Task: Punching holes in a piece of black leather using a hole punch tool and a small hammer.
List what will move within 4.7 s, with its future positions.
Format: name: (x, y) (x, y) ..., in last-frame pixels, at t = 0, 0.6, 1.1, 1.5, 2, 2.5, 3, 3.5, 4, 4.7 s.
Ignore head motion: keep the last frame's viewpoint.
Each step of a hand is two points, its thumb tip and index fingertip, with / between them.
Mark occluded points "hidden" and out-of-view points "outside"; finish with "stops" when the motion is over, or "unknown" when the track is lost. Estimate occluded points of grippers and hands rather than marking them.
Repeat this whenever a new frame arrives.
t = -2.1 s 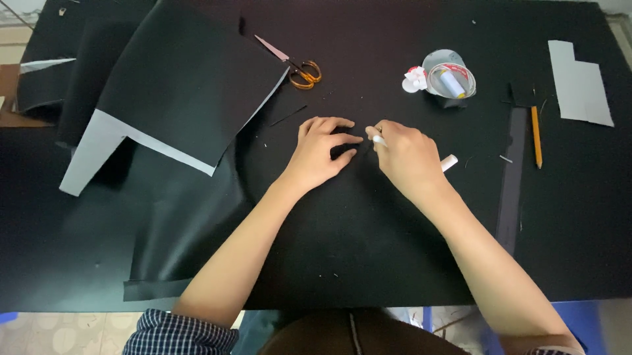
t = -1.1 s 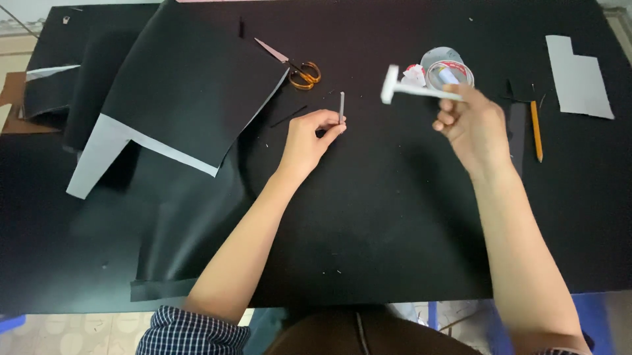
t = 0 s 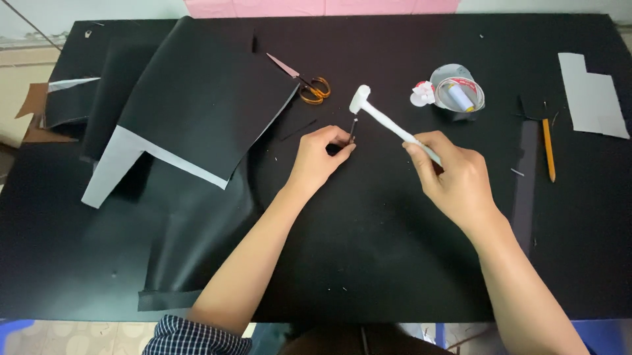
small white hammer: (391, 125) (395, 121) (418, 105) (391, 127) (405, 113) (395, 124) (403, 123) (389, 133) (418, 109) (412, 109)
right hand: (409, 146)/(408, 147) (414, 147)/(412, 152) (432, 146)/(425, 146) (417, 149)/(413, 156) (421, 148)/(420, 152) (413, 147)/(411, 150) (421, 151)/(416, 152) (412, 153)/(409, 157) (425, 147)/(423, 148) (429, 145)/(422, 150)

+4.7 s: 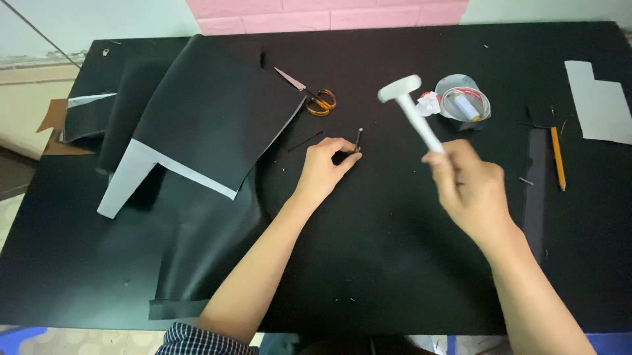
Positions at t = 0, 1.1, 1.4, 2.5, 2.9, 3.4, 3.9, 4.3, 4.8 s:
small white hammer: (418, 120) (433, 110) (427, 133) (388, 152) (391, 151) (414, 132) (426, 128) (424, 126) (408, 136)
metal hole punch tool: (358, 140) (359, 140) (388, 161) (389, 170) (387, 172) (407, 167) (414, 159) (414, 160) (403, 161)
left hand: (360, 153)/(358, 150) (361, 155)/(358, 152) (390, 181)/(385, 178) (388, 190)/(391, 179) (386, 190)/(388, 180) (383, 187)/(386, 180) (383, 187)/(388, 182) (382, 187)/(388, 183) (371, 169)/(380, 174)
right hand: (435, 156)/(428, 160) (441, 152)/(424, 144) (399, 169)/(411, 145) (385, 170)/(397, 185) (384, 168)/(394, 181) (406, 152)/(403, 173) (416, 145)/(406, 162) (416, 147)/(410, 161) (391, 159)/(403, 164)

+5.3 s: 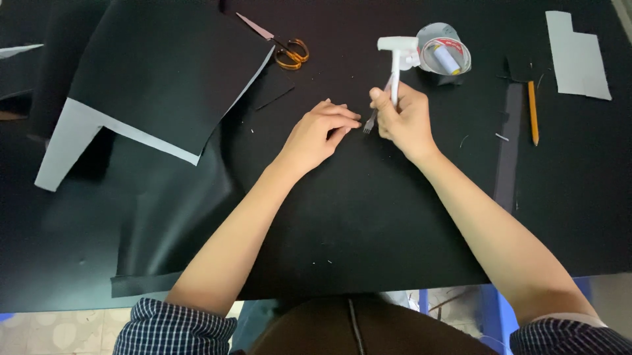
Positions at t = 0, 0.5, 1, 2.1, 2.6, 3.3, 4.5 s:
small white hammer: (396, 66) (384, 73) (383, 74) (404, 64) (380, 75) (368, 89) (369, 97)
metal hole punch tool: (377, 108) (370, 111) (370, 111) (362, 109) (337, 90) (338, 94) (337, 98)
left hand: (351, 127)/(358, 128) (351, 126)/(360, 127) (350, 126)/(359, 128) (361, 126)/(359, 121) (339, 107)/(338, 104) (339, 110)/(337, 106) (340, 113)/(337, 108)
right hand: (376, 88)/(375, 106) (368, 94)/(367, 109) (367, 95)/(369, 109) (417, 96)/(398, 88) (404, 103)/(393, 103) (397, 122)/(400, 119) (399, 125)/(402, 130)

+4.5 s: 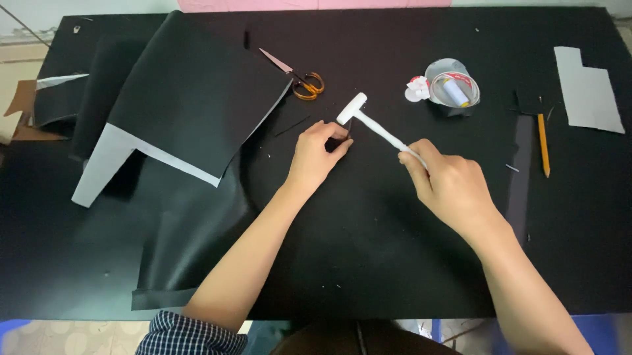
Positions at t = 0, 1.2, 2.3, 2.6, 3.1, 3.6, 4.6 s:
small white hammer: (379, 129) (382, 121) (380, 124) (392, 115) (382, 123) (385, 120) (392, 117)
right hand: (408, 156)/(410, 161) (407, 155)/(413, 159) (405, 156)/(410, 161) (420, 151)/(416, 154) (413, 150)/(414, 161) (412, 147)/(417, 171) (425, 141)/(420, 164)

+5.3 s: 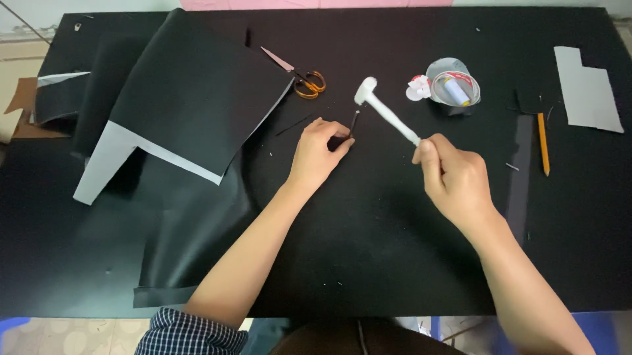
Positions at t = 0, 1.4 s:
right hand: (424, 139)/(416, 162) (419, 151)/(415, 163)

